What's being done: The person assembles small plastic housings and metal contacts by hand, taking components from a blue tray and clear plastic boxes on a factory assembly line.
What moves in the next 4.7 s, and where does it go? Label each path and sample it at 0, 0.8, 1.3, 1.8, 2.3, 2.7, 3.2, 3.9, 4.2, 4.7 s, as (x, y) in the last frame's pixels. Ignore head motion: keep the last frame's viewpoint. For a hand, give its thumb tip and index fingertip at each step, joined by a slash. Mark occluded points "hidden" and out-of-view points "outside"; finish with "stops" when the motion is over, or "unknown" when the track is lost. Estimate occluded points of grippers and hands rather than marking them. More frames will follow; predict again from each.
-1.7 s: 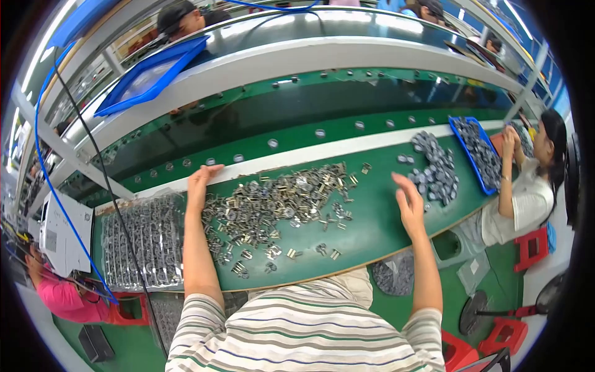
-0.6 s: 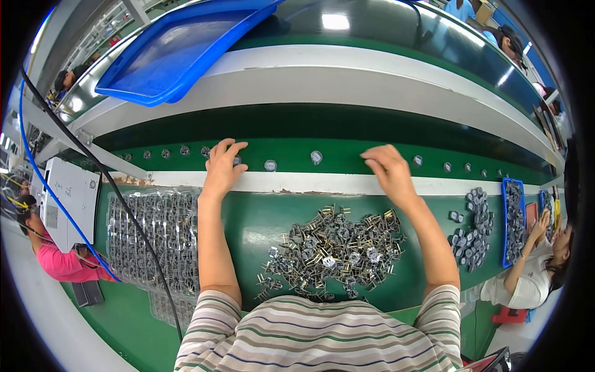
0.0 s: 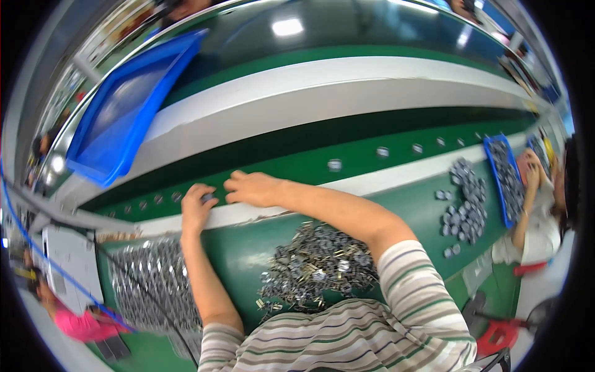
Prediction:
grey plastic housing: (335, 166) (335, 166) (322, 169) (338, 166) (331, 166) (326, 167) (312, 166) (329, 195) (334, 198) (315, 165)
grey plastic housing: (206, 197) (400, 198) (405, 194) (409, 191) stops
grey plastic housing: (230, 190) (440, 190) hidden hidden hidden hidden hidden hidden hidden hidden
metal contact with prongs: hidden hidden hidden hidden (385, 206) (365, 187) (318, 173) (338, 207) (338, 210) (305, 166)
left hand: (216, 202)/(213, 190) (399, 206)/(408, 196) (313, 178)/(320, 167) (329, 178)/(332, 162) (325, 181)/(321, 167) (324, 180)/(319, 169) (322, 182)/(316, 169) (338, 212)/(331, 200) (338, 215)/(333, 203) (306, 176)/(303, 166)
right hand: (241, 202)/(234, 202) (426, 205)/(424, 194) (389, 205)/(385, 199) (391, 217)/(390, 205) (393, 204)/(395, 200) (366, 185)/(369, 182) (322, 167)/(325, 164) (344, 202)/(345, 198) (345, 205)/(345, 202) (374, 212)/(370, 204)

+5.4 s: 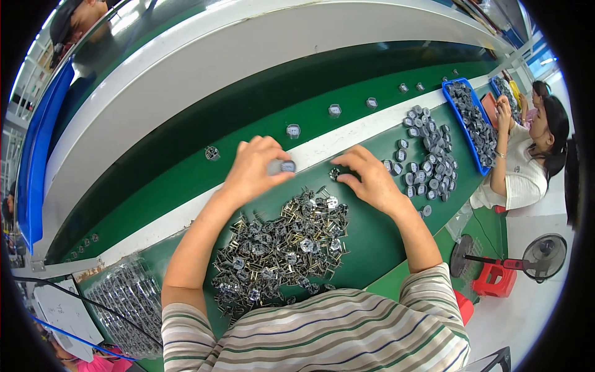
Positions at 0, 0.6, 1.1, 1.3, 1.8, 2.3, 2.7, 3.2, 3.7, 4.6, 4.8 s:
grey plastic housing: (287, 166) (298, 176) (254, 147) (191, 166) stops
grey plastic housing: (293, 131) (293, 131) (293, 131) (293, 131) (308, 165) (314, 175) (306, 174) (305, 176) (300, 176) (287, 164) (252, 138)
metal contact with prongs: (335, 173) (304, 174) (259, 142) hidden hidden hidden hidden hidden hidden hidden hidden
metal contact with prongs: hidden hidden hidden (326, 185) (358, 187) (325, 181) (310, 174) (313, 174) (313, 175) (297, 159) (255, 134)
left hand: (288, 175)/(287, 162) (304, 186)/(298, 170) (265, 153)/(258, 144) (251, 146)/(244, 132) (305, 175)/(305, 161) (309, 184)/(307, 169) (309, 185)/(302, 169) (312, 187)/(306, 172) (313, 186)/(306, 172) (302, 175)/(297, 160) (260, 144)/(252, 134)
right hand: (344, 173)/(346, 169) (311, 172)/(313, 167) (331, 188)/(323, 182) (332, 186)/(328, 182) (360, 181)/(363, 179) (327, 179)/(333, 174) (313, 170)/(318, 167) (316, 170)/(322, 169) (317, 173)/(321, 166) (321, 191)/(324, 181) (318, 198)/(320, 192)

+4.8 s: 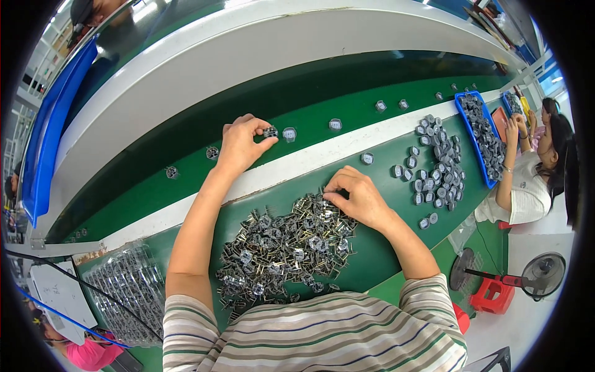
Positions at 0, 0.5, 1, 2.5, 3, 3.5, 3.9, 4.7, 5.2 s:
grey plastic housing: (270, 132) (246, 140) (211, 154) stops
grey plastic housing: (289, 134) (289, 136) (323, 179) hidden (262, 136) stops
grey plastic housing: (335, 125) (335, 125) (335, 125) (309, 134) (328, 178) (326, 179) (326, 180) (298, 134) (285, 131)
grey plastic housing: (380, 106) (380, 106) (380, 106) (380, 106) (380, 106) (380, 106) (380, 106) (380, 106) (331, 120)
metal contact with prongs: (323, 194) (340, 174) (338, 177) hidden hidden hidden hidden hidden hidden
metal contact with prongs: hidden hidden hidden (346, 184) (352, 188) (361, 181) (328, 182) (296, 135) hidden
left hand: (274, 141)/(266, 130) (286, 145)/(285, 130) (319, 191)/(323, 175) (308, 146)/(307, 132) (325, 193)/(329, 177) (324, 193)/(325, 175) (324, 194)/(324, 176) (298, 147)/(294, 134) (323, 134)/(319, 120)
right hand: (328, 198)/(330, 191) (350, 178)/(355, 171) (345, 177)/(347, 171) (353, 180)/(358, 181) (363, 196)/(369, 193) (369, 179)/(376, 178) (335, 182)/(338, 178) (353, 186)/(359, 177) (353, 188)/(353, 183)

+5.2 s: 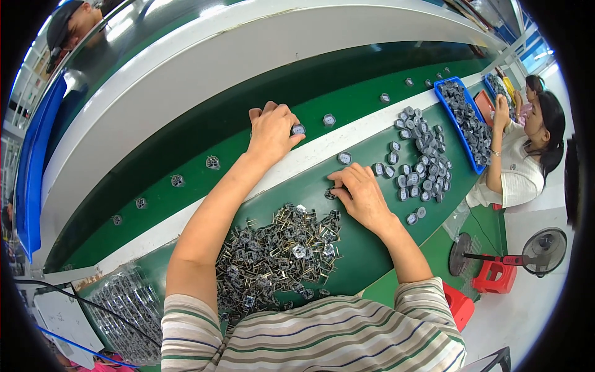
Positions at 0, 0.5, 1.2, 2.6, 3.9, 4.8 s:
grey plastic housing: (231, 160) (198, 174) stops
grey plastic housing: (297, 129) (312, 178) (309, 179) (239, 165) stops
grey plastic housing: (329, 120) (329, 120) (329, 120) (329, 120) (323, 177) (320, 176)
pile of metal contacts: (277, 258) (277, 258) (277, 258) (294, 248) (302, 251) (302, 251)
metal contact with prongs: (330, 193) (316, 177) (313, 177) hidden hidden hidden
metal contact with prongs: hidden hidden hidden hidden (344, 180) (320, 175)
left hand: (300, 139)/(295, 125) (312, 189)/(312, 174) (313, 190)/(312, 174) (305, 205)/(312, 189) (319, 184)/(322, 159) (319, 186)/(317, 169)
right hand: (335, 191)/(335, 186) (322, 176)/(326, 173) (320, 178)/(323, 173) (335, 212)/(326, 194) (346, 180)/(349, 180) (324, 172)/(328, 169)

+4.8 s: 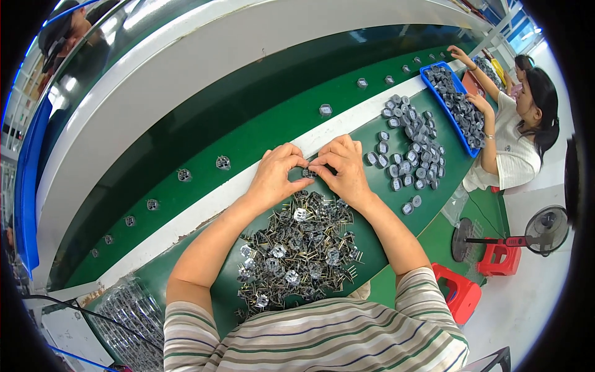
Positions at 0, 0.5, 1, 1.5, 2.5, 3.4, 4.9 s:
grey plastic housing: (308, 172) (308, 170) (249, 178) (187, 187) stops
grey plastic housing: (325, 110) (325, 110) (325, 110) (321, 162) (307, 166) (262, 131) (221, 157)
grey plastic housing: (362, 83) (362, 83) (362, 83) (362, 83) (362, 83) (362, 83) (303, 151)
left hand: (310, 183)/(306, 166) (307, 178)/(304, 162) (293, 146)/(292, 127) (314, 174)/(317, 156) (311, 181)/(304, 162) (269, 140)/(259, 128) (299, 162)/(297, 149)
right hand: (314, 169)/(317, 165) (320, 173)/(323, 167) (325, 202)/(326, 197) (333, 178)/(340, 176) (311, 163)/(317, 158) (327, 185)/(324, 180) (339, 161)/(340, 148)

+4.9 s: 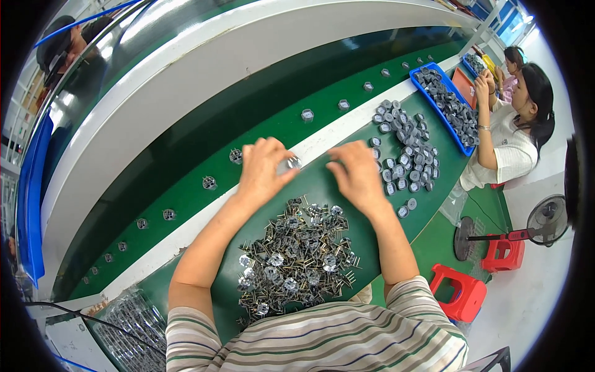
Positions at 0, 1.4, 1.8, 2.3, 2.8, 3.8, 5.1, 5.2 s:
grey plastic housing: (292, 163) (240, 157) stops
grey plastic housing: (307, 115) (300, 182) (302, 180) (299, 181) (298, 181) hidden (222, 158) (222, 158)
grey plastic housing: (343, 105) (343, 105) (343, 105) (343, 105) (343, 105) (266, 144) (287, 164) (273, 154)
metal contact with prongs: hidden (321, 184) (318, 183) (303, 181) (303, 181) hidden hidden hidden
metal contact with prongs: hidden hidden hidden hidden hidden (310, 182) (288, 164) (274, 153)
left hand: (294, 173)/(291, 160) (296, 191)/(311, 177) (303, 194)/(304, 171) (303, 191)/(298, 174) (304, 192)/(298, 176) (268, 150)/(264, 136) (289, 176)/(285, 161) (277, 165)/(272, 151)
right hand: (333, 170)/(333, 157) (323, 188)/(320, 178) (320, 184)/(322, 180) (306, 178)/(308, 173) (307, 179)/(310, 175) (317, 188)/(312, 176) (331, 173)/(334, 156) (350, 166)/(356, 144)

